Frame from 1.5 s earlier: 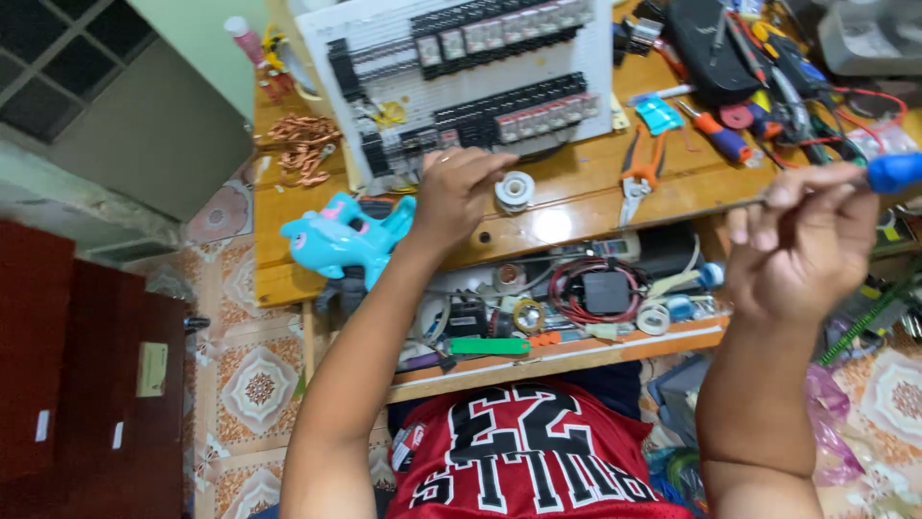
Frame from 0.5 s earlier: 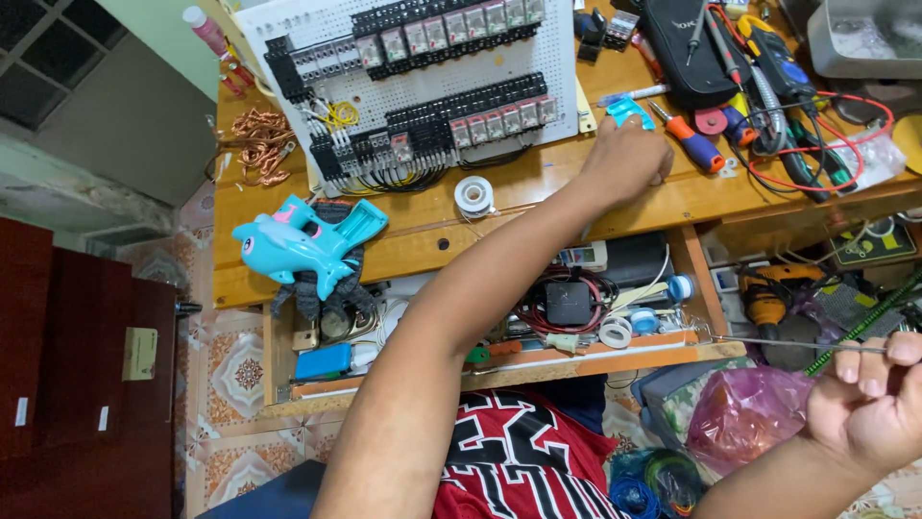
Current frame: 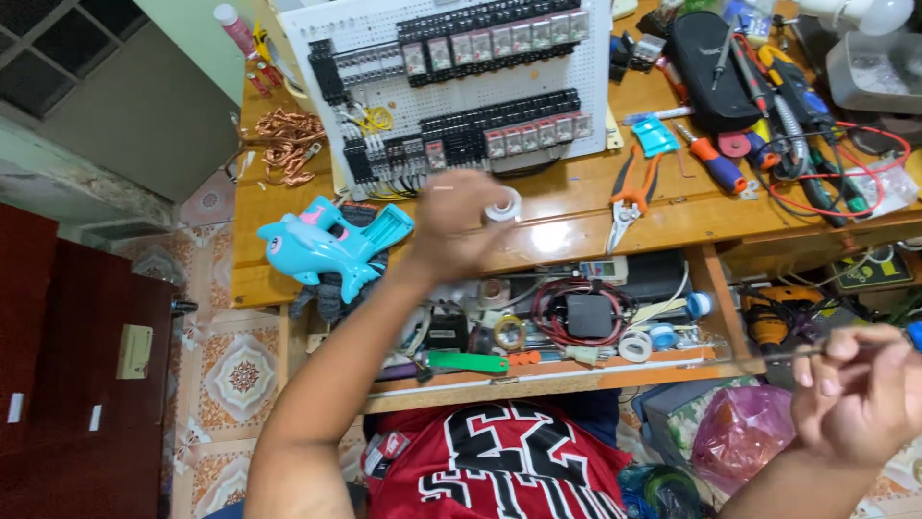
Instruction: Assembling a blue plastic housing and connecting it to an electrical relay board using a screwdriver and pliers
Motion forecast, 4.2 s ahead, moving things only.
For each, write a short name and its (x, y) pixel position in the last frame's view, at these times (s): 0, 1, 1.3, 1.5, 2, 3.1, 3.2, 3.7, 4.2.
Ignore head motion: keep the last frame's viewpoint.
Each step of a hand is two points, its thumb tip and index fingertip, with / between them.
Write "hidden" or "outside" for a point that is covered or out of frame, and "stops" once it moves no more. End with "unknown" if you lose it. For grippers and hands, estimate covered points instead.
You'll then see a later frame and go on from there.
blue and black screwdriver: (886, 343) (200, 155) (198, 175) (204, 178) (126, 160) (177, 189) (144, 172) (178, 186) (182, 200)
left hand: (514, 217)/(510, 201) (311, 271)/(281, 215) (308, 271)/(280, 217) (314, 270)/(276, 215) (317, 267)/(280, 215) stops
right hand: (896, 345)/(865, 336) (190, 176)/(202, 169) (181, 199)/(197, 193) (177, 203)/(217, 218) (75, 178)/(74, 94) (127, 181)/(115, 139) (150, 178)/(79, 149) (131, 182)/(126, 143) (136, 182)/(130, 148)

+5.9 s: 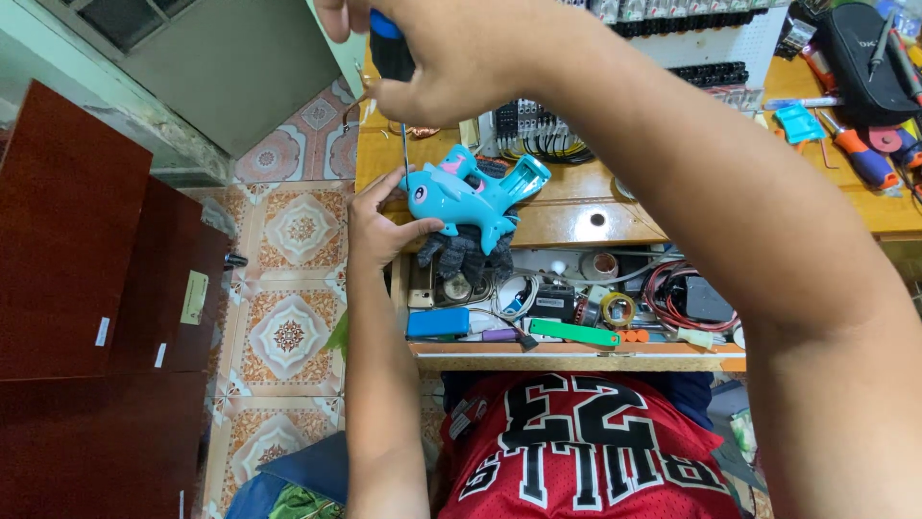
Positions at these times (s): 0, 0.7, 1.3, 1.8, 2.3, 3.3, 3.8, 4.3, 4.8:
blue and black screwdriver: hidden (374, 100) (407, 86) (414, 82) (408, 90) (405, 101) (424, 92) (458, 80) (439, 85)
blue plastic dolphin toy: (465, 200) (459, 204) (449, 205) (446, 206) (449, 204) (447, 207) (450, 205) (462, 200) (461, 201)
left hand: (441, 223)/(409, 165) (442, 218)/(415, 165) (414, 196)/(402, 172) (402, 188)/(406, 179) stops

